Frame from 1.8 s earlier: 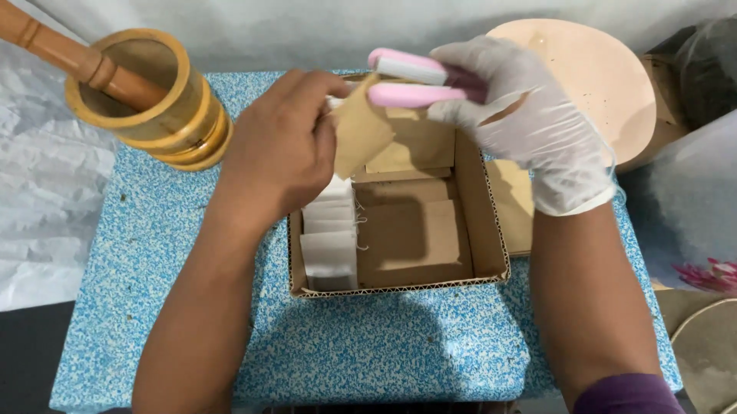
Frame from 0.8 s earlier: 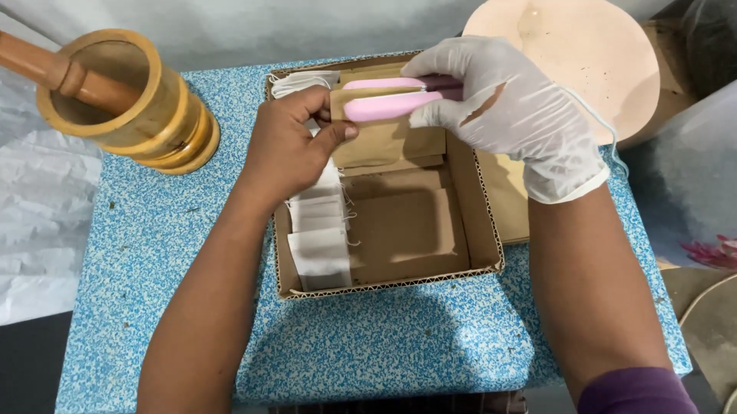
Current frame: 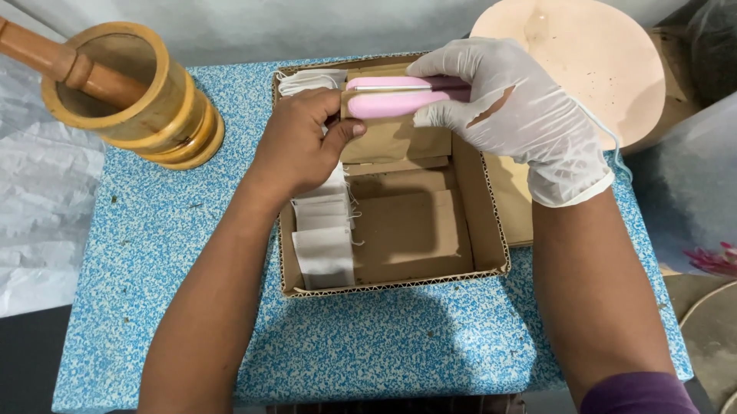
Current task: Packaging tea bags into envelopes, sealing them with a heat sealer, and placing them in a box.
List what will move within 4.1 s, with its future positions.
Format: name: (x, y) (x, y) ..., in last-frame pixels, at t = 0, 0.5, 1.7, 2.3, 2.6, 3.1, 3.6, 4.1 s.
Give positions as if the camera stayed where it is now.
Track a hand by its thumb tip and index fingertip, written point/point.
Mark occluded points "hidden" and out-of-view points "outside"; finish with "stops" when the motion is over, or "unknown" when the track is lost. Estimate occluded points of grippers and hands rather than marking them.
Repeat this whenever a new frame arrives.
left hand: (364, 122)/(343, 129) (364, 117)/(337, 129) (368, 111)/(351, 127) (366, 115)/(350, 123) (365, 123)/(351, 120) (364, 119)/(351, 121) (371, 122)/(357, 83) (374, 126)/(358, 84)
right hand: (416, 121)/(410, 78) (414, 99)/(406, 83) (416, 115)/(408, 89) (402, 124)/(402, 82) (407, 118)/(409, 76) (410, 114)/(406, 79) (409, 103)/(404, 93) (415, 101)/(410, 94)

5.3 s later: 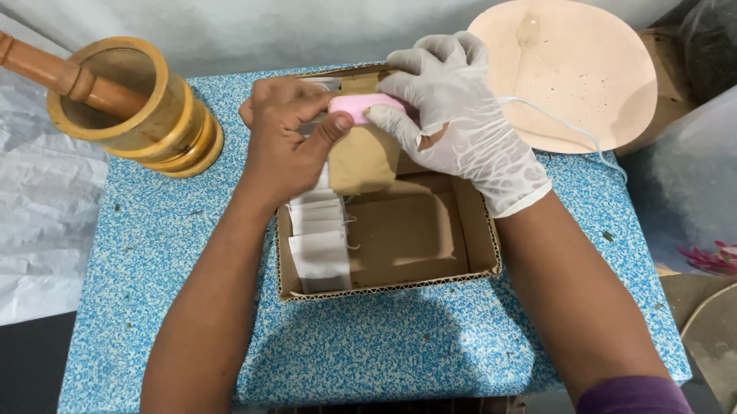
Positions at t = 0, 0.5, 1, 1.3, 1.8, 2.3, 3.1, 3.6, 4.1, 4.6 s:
left hand: (349, 120)/(352, 101) (349, 112)/(347, 110) (349, 114)/(345, 108) (348, 112)/(350, 109) (347, 113)/(344, 108) (346, 111)/(343, 105) (350, 111)/(343, 106) (351, 114)/(349, 117) stops
right hand: (369, 118)/(383, 102) (365, 118)/(359, 52) (367, 120)/(384, 88) (366, 120)/(385, 82) (364, 122)/(398, 97) (368, 121)/(393, 95) (370, 120)/(400, 99) (369, 124)/(404, 107) stops

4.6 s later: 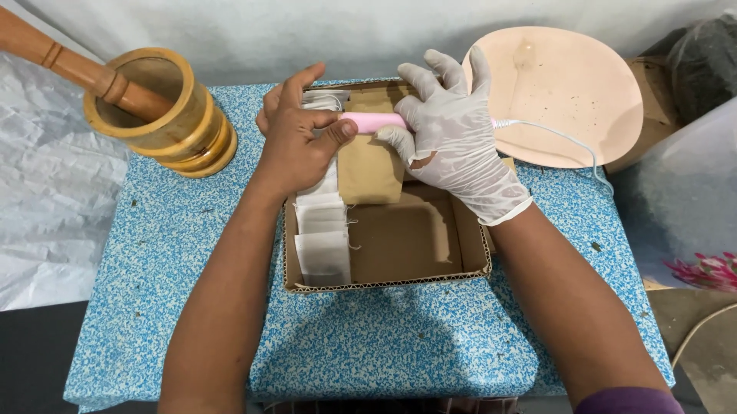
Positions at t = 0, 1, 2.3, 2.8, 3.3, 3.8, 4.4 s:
right hand: (373, 134)/(406, 121) (375, 127)/(410, 120) (375, 130)/(410, 121) (374, 130)/(411, 120) (371, 134)/(410, 124) (372, 137)/(370, 101) (368, 139)/(374, 104)

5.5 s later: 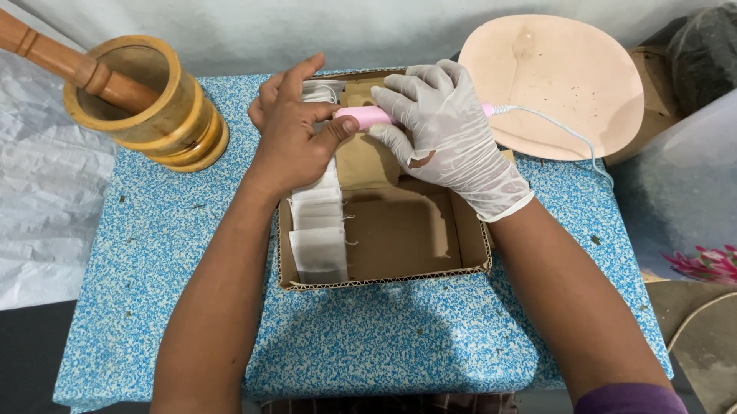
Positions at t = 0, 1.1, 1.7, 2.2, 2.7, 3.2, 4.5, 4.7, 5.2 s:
pink heat sealer: (375, 116) (377, 116) (376, 115) (375, 116) (376, 117) (381, 120) (381, 117) (381, 112) (403, 89)
left hand: (359, 119)/(356, 123) (359, 119)/(355, 121) (360, 120)/(356, 121) (359, 121)/(356, 124) (361, 123)/(358, 124) (365, 128)/(362, 123) (364, 123)/(360, 119) (364, 123)/(356, 105) (341, 101)/(335, 54)
right hand: (367, 126)/(377, 96) (367, 121)/(388, 109) (367, 121)/(390, 110) (366, 121)/(392, 113) (372, 121)/(405, 122) (370, 128)/(408, 124) (374, 123)/(407, 123) (374, 127)/(400, 108) (391, 115)/(408, 52)

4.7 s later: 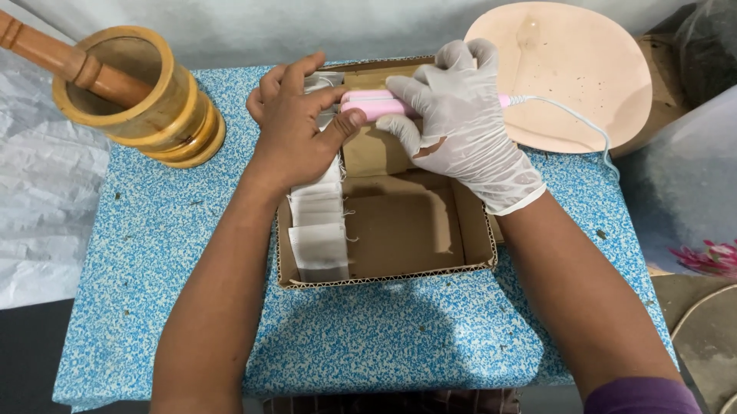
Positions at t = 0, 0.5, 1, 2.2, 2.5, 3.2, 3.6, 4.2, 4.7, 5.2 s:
pink heat sealer: (383, 105) (406, 80) (477, 94) (642, 214) (635, 215) (619, 216) stops
brown paper envelope: (373, 137) (375, 133) (375, 133) (375, 133) (375, 133) (375, 133) (375, 133) (397, 148) (403, 124) (403, 138)
left hand: (365, 116)/(356, 98) (341, 93)/(334, 43) (426, 110)/(418, 39) (591, 214)/(608, 185) (569, 169)/(576, 129) (371, 145)/(344, 93) (370, 160)/(346, 101) (375, 160)/(375, 114) (373, 129)/(364, 126) (387, 130)/(398, 123)
right hand: (376, 120)/(402, 100) (393, 107)/(411, 40) (466, 129)/(476, 51) (612, 232)/(660, 200) (595, 191)/(634, 161) (407, 149)/(402, 105) (426, 167)/(407, 169) (413, 136)/(407, 74) (436, 115)/(436, 72) (431, 142)/(412, 106)

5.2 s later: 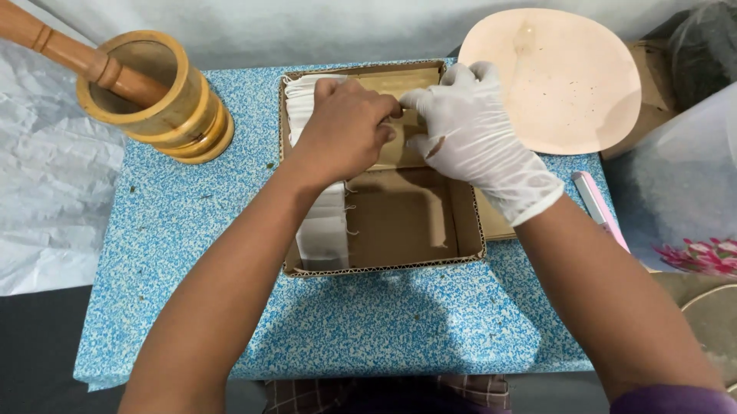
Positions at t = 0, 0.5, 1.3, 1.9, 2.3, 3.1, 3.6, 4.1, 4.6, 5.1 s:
brown paper envelope: (397, 136) (387, 137) (385, 117) (365, 113) (365, 113) (365, 113) (365, 113) (365, 113) (365, 113) hidden
white tea bag: hidden hidden hidden hidden hidden hidden hidden (321, 168) (321, 141) (390, 131)
left hand: (383, 128)/(394, 121) (365, 138)/(365, 124) (358, 119)/(353, 100) (336, 145)/(331, 134) (289, 158)/(311, 155) (286, 169)/(294, 180) (303, 162)/(300, 163) (302, 154)/(307, 144) (304, 118)/(322, 116) (380, 109)/(389, 104)
right hand: (424, 140)/(407, 106) (430, 133)/(423, 126) (422, 107)/(414, 89) (380, 147)/(371, 123) (366, 178)/(337, 158) (360, 187)/(334, 176) (365, 188)/(335, 174) (360, 185)/(335, 173) (354, 147)/(355, 145) (408, 116)/(400, 53)

